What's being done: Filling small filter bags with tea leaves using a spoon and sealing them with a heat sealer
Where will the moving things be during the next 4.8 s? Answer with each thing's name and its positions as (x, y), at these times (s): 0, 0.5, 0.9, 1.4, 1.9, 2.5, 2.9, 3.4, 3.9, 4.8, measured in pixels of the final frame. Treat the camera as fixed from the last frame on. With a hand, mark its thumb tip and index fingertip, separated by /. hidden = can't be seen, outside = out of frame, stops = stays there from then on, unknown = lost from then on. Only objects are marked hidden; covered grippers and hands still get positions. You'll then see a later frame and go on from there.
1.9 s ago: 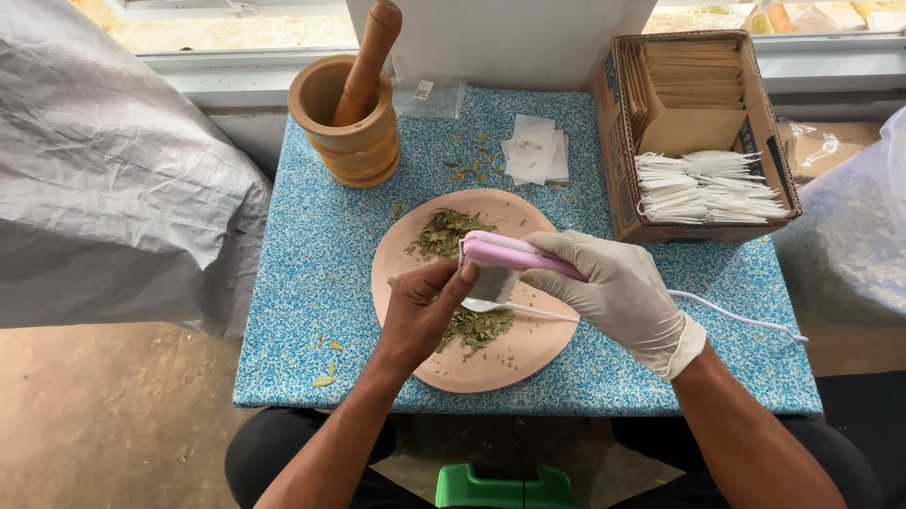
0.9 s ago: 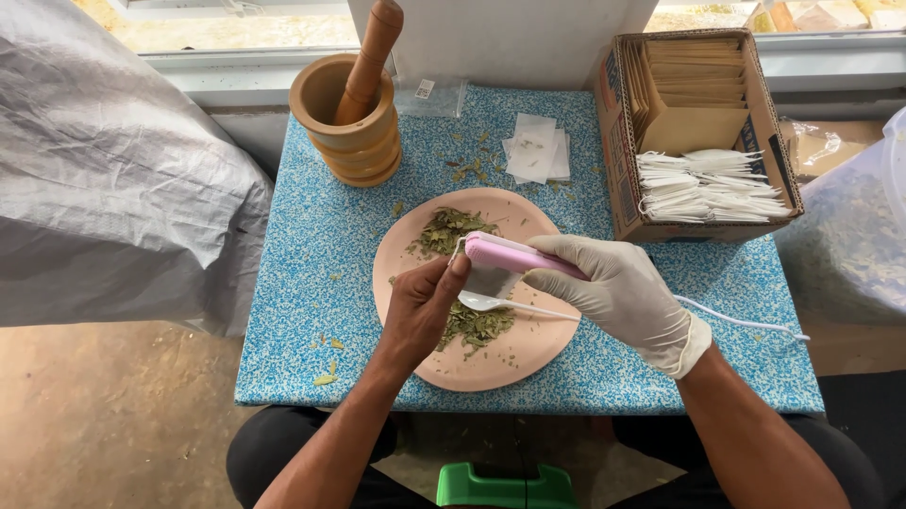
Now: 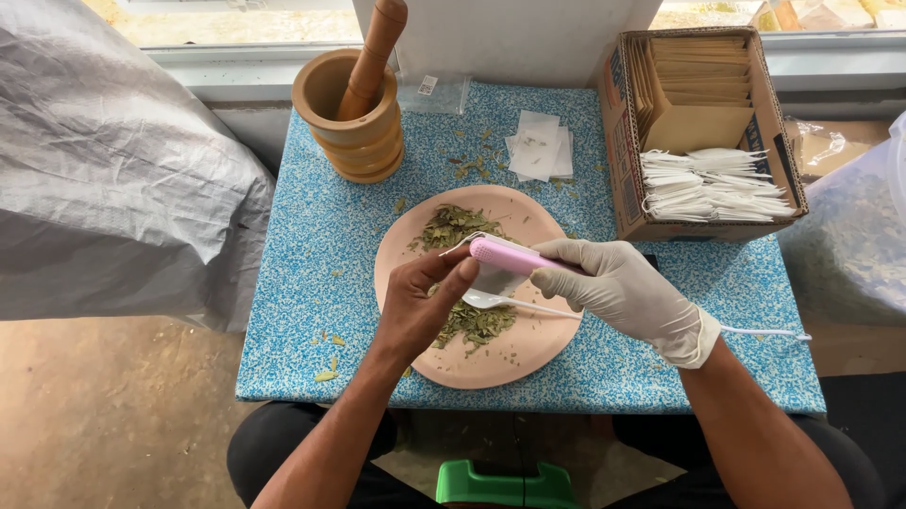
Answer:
pink heat sealer: (535, 263) (533, 263) (533, 262) (537, 263) (550, 263) (548, 264) (601, 261) (751, 289) (744, 303) (697, 299)
white filter bag with tea leaves: (494, 277) (496, 277) (499, 277) (498, 281) (499, 281) (499, 280) (492, 260) (483, 253) (472, 243) (500, 293)
left hand: (476, 262)/(482, 247) (485, 268)/(485, 258) (486, 268)/(488, 262) (488, 272)/(490, 266) (491, 274)/(493, 266) (491, 274)/(493, 267) (485, 267)/(490, 260) (472, 263)/(478, 254) (458, 255)/(468, 244) (487, 303)/(497, 298)
right hand: (526, 273)/(519, 258) (534, 268)/(522, 259) (536, 267)/(524, 261) (533, 270)/(522, 258) (531, 274)/(527, 247) (528, 275)/(524, 245) (577, 269)/(579, 234) (730, 301)/(729, 268) (728, 317)/(750, 284) (493, 317)/(468, 284)

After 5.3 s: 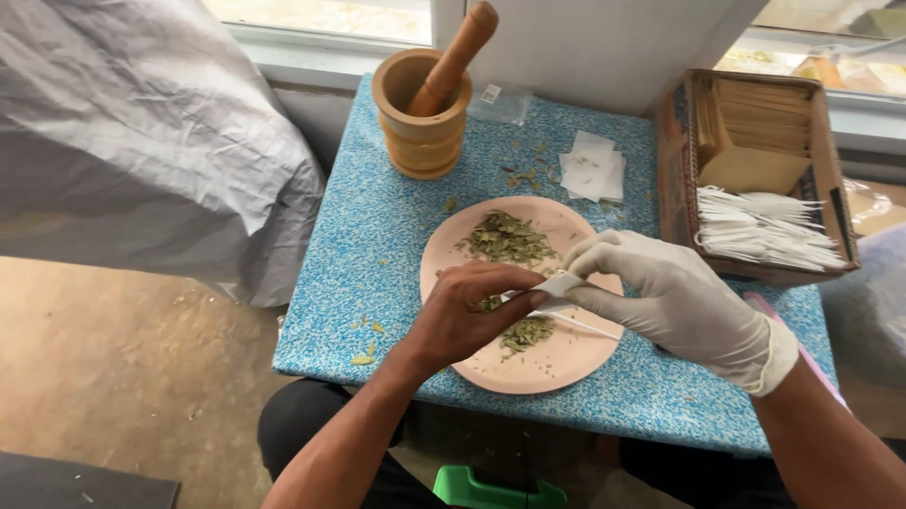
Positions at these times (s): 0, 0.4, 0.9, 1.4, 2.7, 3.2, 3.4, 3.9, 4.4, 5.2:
white filter bag: hidden hidden hidden hidden hidden hidden hidden (610, 151) (527, 290) (550, 262)
left hand: (544, 301)/(551, 287) (541, 291)/(547, 274) (542, 292)/(545, 272) (551, 293)/(549, 277) (473, 238)/(480, 232) (465, 230)/(480, 227) (459, 225)/(473, 225) (461, 231)/(472, 220) (526, 295)/(520, 263) (546, 280)/(541, 245)
right hand: (565, 298)/(562, 289) (567, 297)/(568, 278) (558, 296)/(539, 227) (549, 283)/(540, 263) (751, 192)/(767, 228) (598, 180)/(599, 169) (582, 203)/(589, 184) (616, 149)/(616, 146) (545, 286)/(532, 279) (564, 282)/(560, 278)

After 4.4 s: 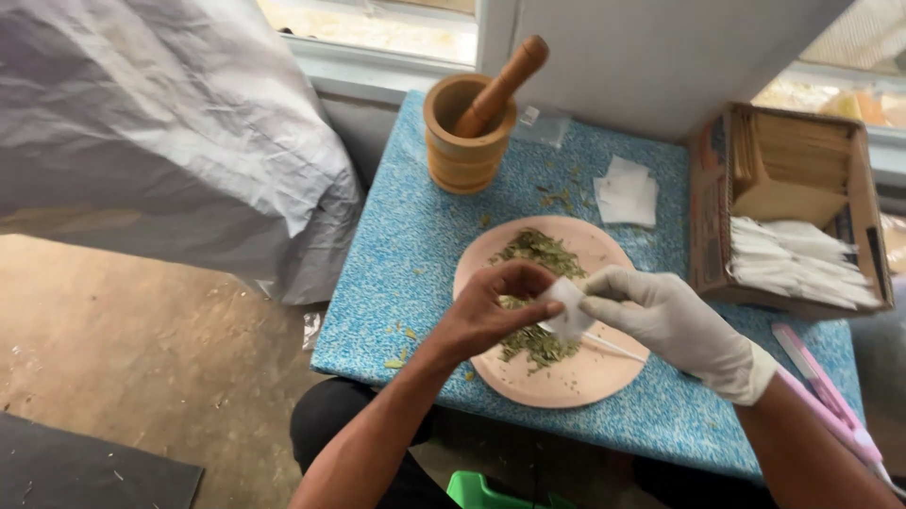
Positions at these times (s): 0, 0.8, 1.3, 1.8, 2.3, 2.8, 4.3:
white filter bag: (565, 308) (588, 282) (571, 289) (580, 291) (576, 275) (580, 278) (608, 346)
left hand: (566, 313)/(560, 282) (584, 300)/(580, 266) (586, 305)/(572, 295) (593, 305)/(572, 292) (573, 292)/(561, 239) (574, 299)/(567, 260) (610, 361)/(607, 316)
right hand: (581, 305)/(569, 298) (599, 303)/(596, 298) (624, 288)/(610, 282) (585, 304)/(581, 298) (600, 300)/(584, 292) (600, 300)/(609, 251) (623, 355)/(606, 254)

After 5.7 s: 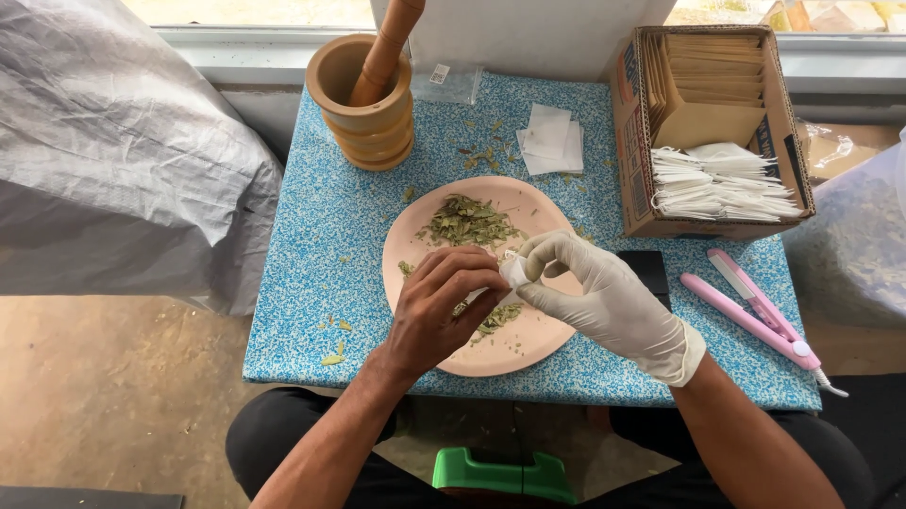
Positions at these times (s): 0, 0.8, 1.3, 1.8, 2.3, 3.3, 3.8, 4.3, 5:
white filter bag: (512, 270) (493, 282) (498, 297) (505, 283) (507, 285) (459, 261) (411, 266) (406, 274) (394, 273)
white plastic spoon: hidden hidden hidden hidden hidden (514, 294) (510, 282) (574, 269) (523, 331)
left hand: (506, 284)/(509, 283) (487, 272)/(487, 267) (504, 302)/(503, 236) (511, 302)/(516, 264) (495, 291)/(505, 281) (461, 290)/(447, 267) (416, 287)/(419, 241) (400, 293)/(415, 247) (389, 290)/(402, 245)
right hand: (514, 290)/(522, 278) (516, 292)/(502, 276) (523, 282)/(511, 279) (520, 285)/(504, 283) (519, 288)/(507, 282) (540, 280)/(544, 268) (525, 293)/(528, 279) (594, 254)/(598, 263) (536, 322)/(536, 324)

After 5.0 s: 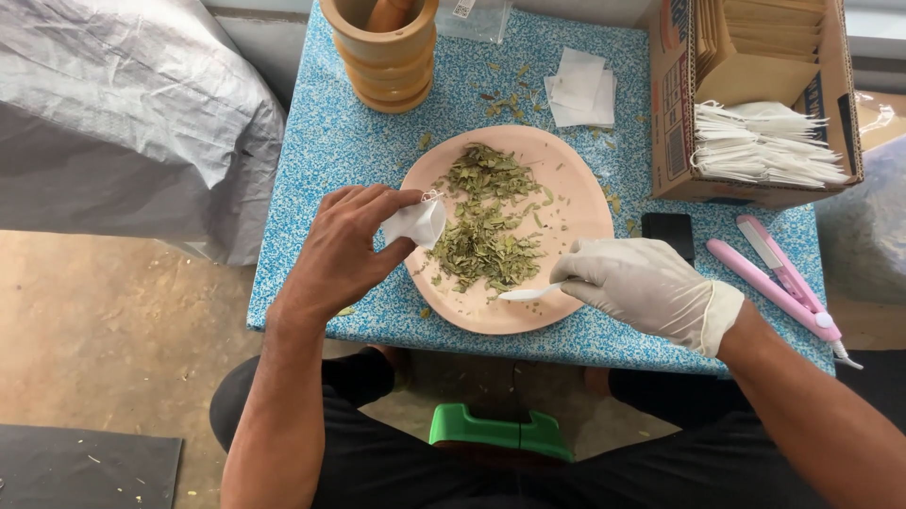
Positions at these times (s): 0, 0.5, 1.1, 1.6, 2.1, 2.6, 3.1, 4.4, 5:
white plastic spoon: (544, 291) (543, 272) (548, 221) (579, 229) (541, 248) (532, 234) (521, 204) (532, 226) (501, 290)
right hand: (561, 281)/(559, 284) (563, 272)/(563, 270) (570, 221)/(564, 226) (596, 217)/(601, 230) (560, 248)/(561, 243) (546, 236)/(544, 226) (533, 207)/(533, 203) (549, 224)/(543, 218) (526, 285)/(516, 286)

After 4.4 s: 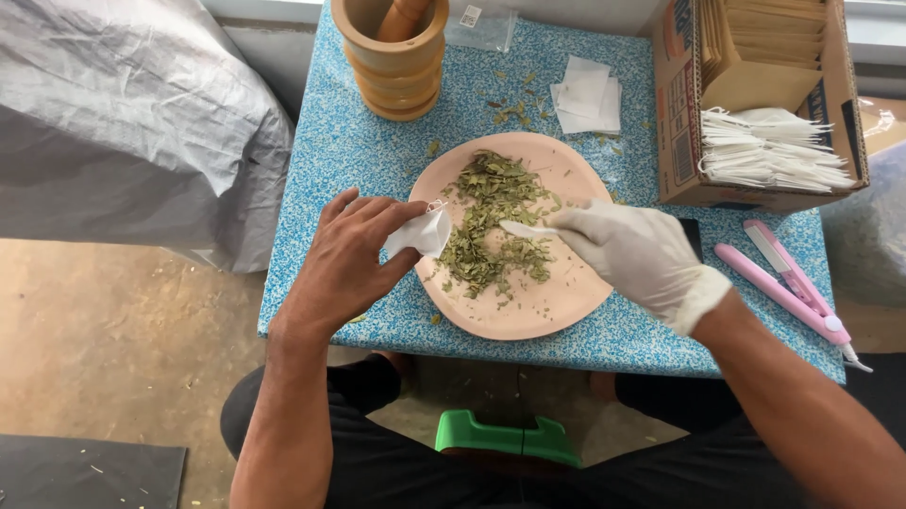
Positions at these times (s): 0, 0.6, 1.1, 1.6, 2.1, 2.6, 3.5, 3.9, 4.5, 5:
white filter bag: (420, 232) (421, 238) (414, 243) (454, 262) (452, 246) (457, 255) (443, 245) (436, 242) (445, 245) (467, 250)
white plastic spoon: (542, 232) (511, 296) (569, 255) (513, 257) (553, 254) (565, 252) (563, 193) (571, 167) (566, 264) (531, 253)
left hand: (415, 253)/(431, 204) (414, 258)/(434, 213) (407, 263)/(425, 222) (449, 278)/(467, 251) (447, 262)/(468, 218) (452, 271)/(470, 229) (441, 266)/(456, 220) (434, 263)/(449, 220) (438, 265)/(451, 233) (463, 268)/(471, 243)
right hand: (559, 230)/(553, 224) (537, 291)/(526, 292) (602, 238)/(601, 266) (532, 259)/(529, 255) (564, 257)/(553, 246) (583, 250)/(570, 247) (589, 194)/(575, 194) (597, 165)/(597, 170) (585, 259)/(585, 259) (551, 253)/(557, 254)

